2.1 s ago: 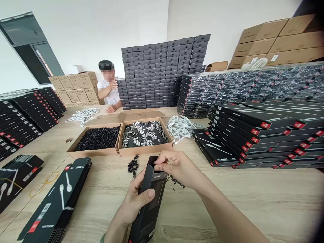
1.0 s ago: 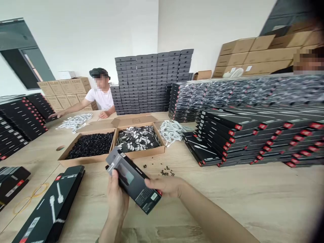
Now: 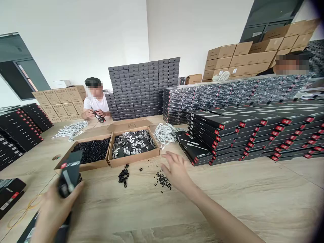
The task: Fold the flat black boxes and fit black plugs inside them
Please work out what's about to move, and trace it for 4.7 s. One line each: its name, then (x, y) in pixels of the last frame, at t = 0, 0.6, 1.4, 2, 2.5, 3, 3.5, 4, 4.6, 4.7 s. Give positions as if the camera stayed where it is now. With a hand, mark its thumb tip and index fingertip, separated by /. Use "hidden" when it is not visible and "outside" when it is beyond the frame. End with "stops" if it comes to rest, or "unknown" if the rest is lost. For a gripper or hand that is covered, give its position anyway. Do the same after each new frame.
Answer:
black cable packaging box: (68, 177) (140, 194) (131, 182) (130, 186) (121, 170) (119, 170) (120, 170) (113, 168) (112, 173) (113, 177)
left hand: (85, 181)/(72, 177) (143, 191)/(151, 179) (129, 172)/(127, 175) (118, 168)/(124, 170) (126, 169)/(127, 168) (135, 174)/(136, 169) (135, 174)/(137, 170) (133, 172)/(134, 170) (137, 175)/(135, 169) (138, 176)/(137, 170)
right hand: (163, 162)/(161, 155) (144, 164)/(152, 172) (136, 183)/(138, 185) (139, 190)/(139, 187) (139, 183)/(136, 174) (140, 175)/(138, 172) (140, 176)/(139, 177) (140, 170)/(146, 171) (142, 177)/(144, 180) (143, 177)/(144, 180)

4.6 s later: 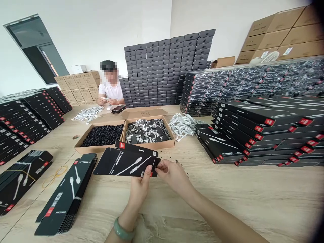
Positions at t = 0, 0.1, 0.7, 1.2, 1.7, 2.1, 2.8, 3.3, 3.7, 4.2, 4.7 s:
black cable packaging box: (128, 161) (128, 165) (126, 169) (125, 171) (154, 193) (169, 199) (164, 206) (162, 199) (165, 191) (168, 180) (170, 181)
small black plug: hidden hidden hidden hidden hidden hidden hidden (159, 158) (166, 159) (174, 165) (172, 166)
right hand: (156, 169)/(157, 171) (157, 169)/(157, 171) (162, 170)/(163, 174) (158, 166)/(158, 169) (164, 167)/(171, 172) (160, 158)/(159, 160) (148, 152)/(147, 149) (159, 158)/(160, 156) (169, 163)/(168, 164) (177, 165)/(184, 164) (176, 169)/(192, 172)

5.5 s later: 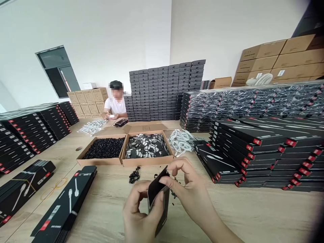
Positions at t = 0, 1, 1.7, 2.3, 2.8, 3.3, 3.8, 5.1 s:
black cable packaging box: (159, 199) (153, 198) (149, 205) (146, 205) (146, 209) (146, 211) (138, 211) (137, 217)
left hand: (158, 189)/(154, 186) (146, 185)/(148, 172) (145, 185)/(147, 180) (138, 178)/(137, 169) (140, 177)/(142, 180) (146, 180)/(148, 188) (144, 181)/(145, 187) (146, 185)/(142, 183)
right hand: (164, 172)/(168, 170) (160, 165)/(157, 157) (148, 171)/(146, 165) (148, 172)/(147, 168) (147, 174)/(145, 181) (154, 165)/(149, 174) (151, 170)/(148, 179) (149, 183)/(142, 181)

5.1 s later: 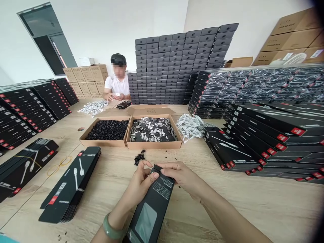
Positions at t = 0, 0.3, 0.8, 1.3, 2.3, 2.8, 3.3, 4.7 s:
black cable packaging box: (151, 207) (149, 207) (153, 205) (157, 196) (179, 170) (233, 145) stops
black cable packaging box: (71, 182) (71, 182) (71, 182) (71, 182) (71, 182) hidden hidden (150, 172)
left hand: (157, 172)/(151, 168) (154, 167)/(151, 164) (147, 162)/(148, 167) (161, 179)/(165, 171) (171, 182)/(193, 170) unknown
right hand: (160, 170)/(151, 166) (158, 177)/(149, 161) (156, 169)/(153, 168) (164, 163)/(160, 160) (198, 191)/(197, 164) (231, 155)/(237, 146) (181, 172)/(175, 163) (160, 184)/(153, 176)

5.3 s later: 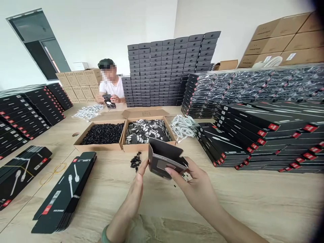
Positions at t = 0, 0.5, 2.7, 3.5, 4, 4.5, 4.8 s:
black cable packaging box: (166, 159) (164, 203) (144, 206) (152, 202) (156, 204) stops
left hand: (141, 171)/(149, 158) (159, 185)/(164, 177) (151, 171)/(159, 171) (152, 175)/(157, 172) (159, 184)/(162, 180) (159, 182)/(164, 176) (156, 178)/(161, 171)
right hand: (168, 168)/(169, 164) (167, 161)/(163, 160) (149, 155)/(148, 154) (164, 170)/(166, 172) (163, 172)/(170, 174) (164, 175)/(165, 176) (164, 173)/(164, 178)

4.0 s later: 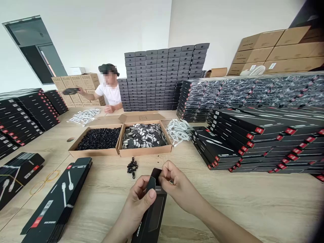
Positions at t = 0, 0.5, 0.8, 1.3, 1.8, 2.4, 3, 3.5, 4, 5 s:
black cable packaging box: (152, 208) (153, 208) (152, 209) (152, 209) (132, 174) (159, 202) (155, 206) (157, 209) (155, 210) (149, 217)
left hand: (155, 188)/(158, 184) (156, 187)/(160, 180) (152, 182)/(157, 175) (146, 177)/(157, 174) (99, 170)/(113, 162) (149, 176)/(147, 168) (142, 175)/(144, 175) (149, 178)/(153, 187) (148, 179)/(151, 183) (158, 187)/(149, 181)
right hand: (160, 176)/(166, 178) (160, 179)/(161, 180) (160, 177)/(160, 182) (159, 176)/(161, 175) (159, 182)/(166, 179) (159, 170)/(160, 162) (156, 177)/(156, 181) (161, 162)/(152, 169) (154, 176)/(148, 182) (154, 182)/(147, 180)

